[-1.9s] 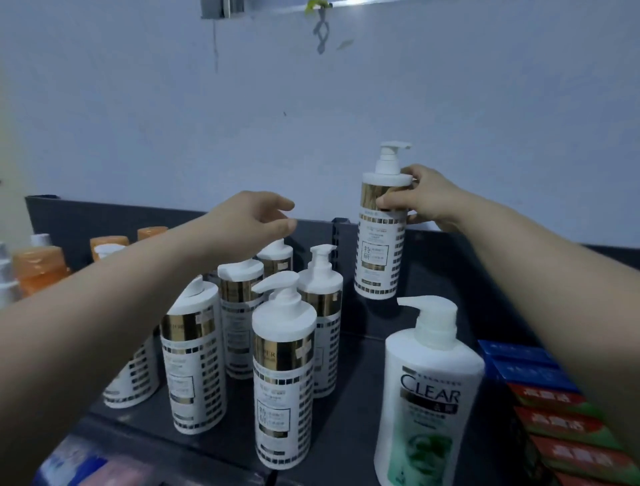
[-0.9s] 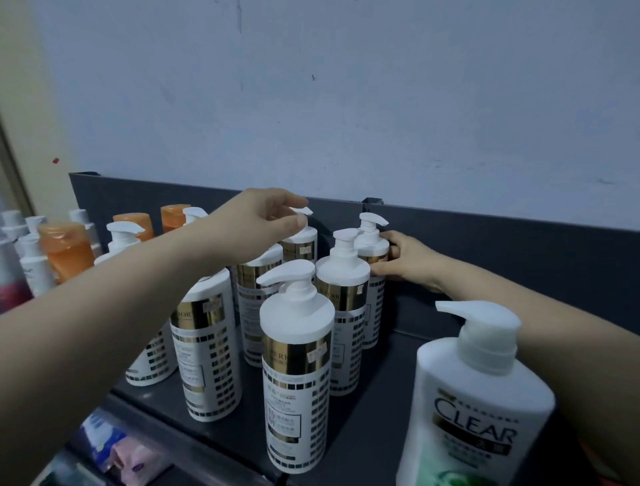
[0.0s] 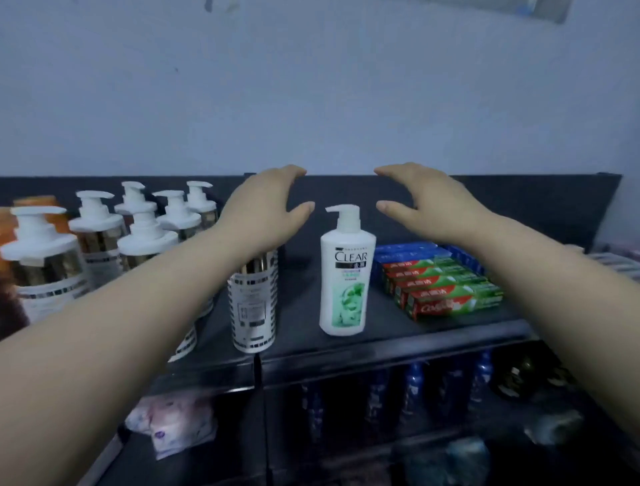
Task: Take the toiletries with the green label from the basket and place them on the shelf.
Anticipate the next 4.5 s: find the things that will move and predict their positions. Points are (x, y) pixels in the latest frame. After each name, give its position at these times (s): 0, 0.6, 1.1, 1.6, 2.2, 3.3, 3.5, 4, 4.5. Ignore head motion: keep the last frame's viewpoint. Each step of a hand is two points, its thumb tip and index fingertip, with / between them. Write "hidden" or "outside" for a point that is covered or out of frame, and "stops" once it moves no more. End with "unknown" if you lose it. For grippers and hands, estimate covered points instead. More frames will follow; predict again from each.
white Clear bottle with green label: hidden outside outside outside outside outside outside outside (324, 244)
white Clear bottle with green label: hidden outside outside outside outside outside outside outside (472, 227)
left hand: (311, 201)/(302, 166) (489, 428)/(475, 373) outside outside outside outside outside (485, 468)/(439, 393) (338, 197)/(336, 188)
right hand: (379, 201)/(376, 165) (581, 462)/(576, 398) outside outside outside outside outside (590, 470)/(567, 380) (480, 178)/(480, 158)

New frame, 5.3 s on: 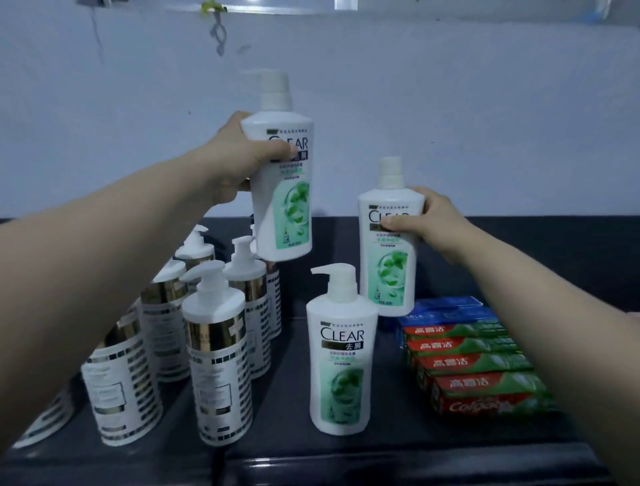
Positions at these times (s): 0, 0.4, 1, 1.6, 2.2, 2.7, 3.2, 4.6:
white Clear bottle with green label: (281, 178) (275, 191) (279, 179) (327, 188) (331, 264) stops
white Clear bottle with green label: (389, 246) (342, 297) (326, 299) (326, 299) (326, 299) (326, 299) (330, 298) (330, 296)
left hand: (297, 152)/(286, 140) (288, 169)/(283, 160) (291, 158)/(285, 145) (321, 160)/(307, 142) (290, 197)/(287, 180) (301, 221)/(308, 206) (328, 249)/(329, 244) (354, 392)/(333, 344)
right hand: (381, 225)/(388, 198) (343, 294)/(342, 266) (347, 207)/(349, 180) (324, 196)/(326, 170) (323, 277)/(325, 252) (358, 249)/(353, 232) (334, 290)/(328, 262) (376, 304)/(380, 276)

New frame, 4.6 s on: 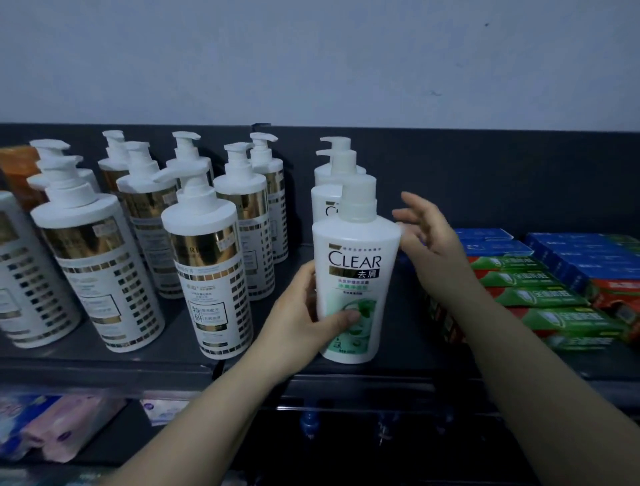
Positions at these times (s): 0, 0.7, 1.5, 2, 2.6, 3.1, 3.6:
white Clear bottle with green label: (332, 185) (332, 185) (334, 189) (348, 185) (334, 201) stops
white Clear bottle with green label: (338, 215) (355, 219) (351, 228) (354, 223) (347, 231) stops
left hand: (358, 317)/(339, 267) (362, 316)/(345, 267) (309, 175)/(323, 180) (330, 193)/(334, 198) (307, 171)/(309, 182) (185, 244)/(135, 182) (220, 311)/(214, 248)
right hand: (392, 226)/(399, 195) (350, 232)/(354, 208) (350, 192)/(349, 170) (360, 196)/(357, 173) (403, 162)/(399, 148) (251, 194)/(284, 107) (219, 280)/(240, 225)

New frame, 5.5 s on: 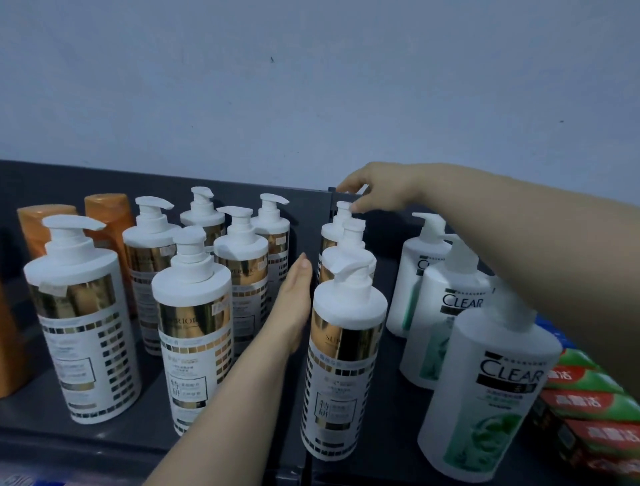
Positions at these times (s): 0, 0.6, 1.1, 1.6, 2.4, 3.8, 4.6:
white and gold pump bottle: (338, 240) (348, 243) (335, 264) stops
white and gold pump bottle: (346, 273) (347, 276) (347, 279) (352, 280) (340, 306) stops
white and gold pump bottle: (341, 366) (341, 366) (341, 366) (341, 366) (351, 364) (359, 369) (359, 369)
white and gold pump bottle: (196, 346) (196, 346) (196, 346) (196, 346) (196, 346) (223, 351) (226, 353)
right hand: (350, 208)/(338, 192) (357, 213)/(346, 207) (348, 226)/(336, 216) (359, 233)/(346, 226) (365, 281)/(340, 266) (220, 214)/(203, 193) (243, 224)/(243, 217)

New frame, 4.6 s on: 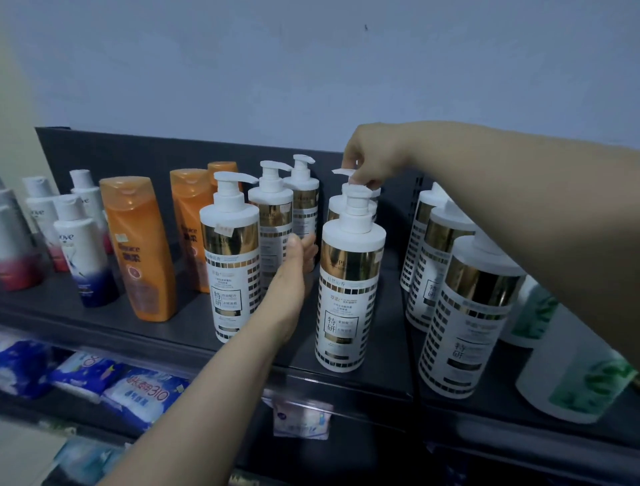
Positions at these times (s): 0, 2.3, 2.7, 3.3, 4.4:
left hand: (299, 231)/(319, 233) (321, 215)/(344, 229) (354, 297)/(341, 256) (336, 295)/(315, 242) (200, 234)/(220, 224)
right hand: (355, 184)/(351, 178) (369, 156)/(364, 141) (341, 190)/(340, 186) (328, 185)/(326, 146) (246, 142)/(243, 125)

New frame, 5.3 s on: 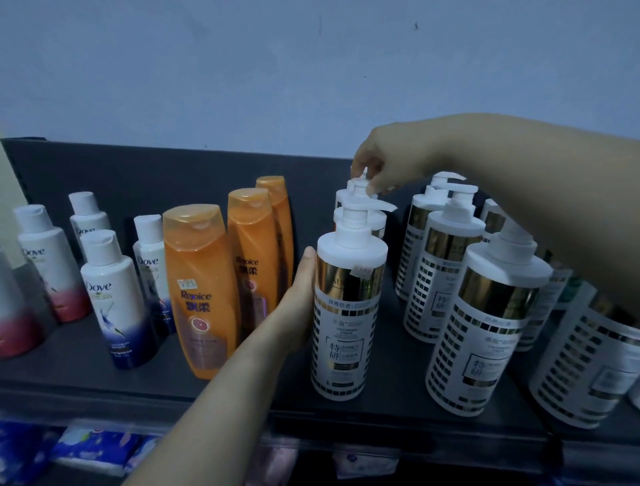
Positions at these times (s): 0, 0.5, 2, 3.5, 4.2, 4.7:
white and gold pump bottle: (345, 313) (356, 313) hidden (327, 321) stops
orange Rejoice shampoo bottle: (202, 291) (202, 291) (238, 292) (243, 299) (252, 300) (256, 299)
orange Rejoice shampoo bottle: (277, 225) (277, 225) hidden (266, 209) (266, 214) (239, 209)
left hand: (320, 249)/(357, 267) (363, 334)/(343, 277) (238, 329)/(232, 295) (239, 312)/(240, 264) (240, 321)/(245, 277) (247, 342)/(250, 307)
right hand: (367, 189)/(357, 182) (364, 212)/(356, 209) (217, 201)/(209, 180) (260, 185)/(253, 167) (259, 192)/(261, 177) (227, 175)/(228, 172)

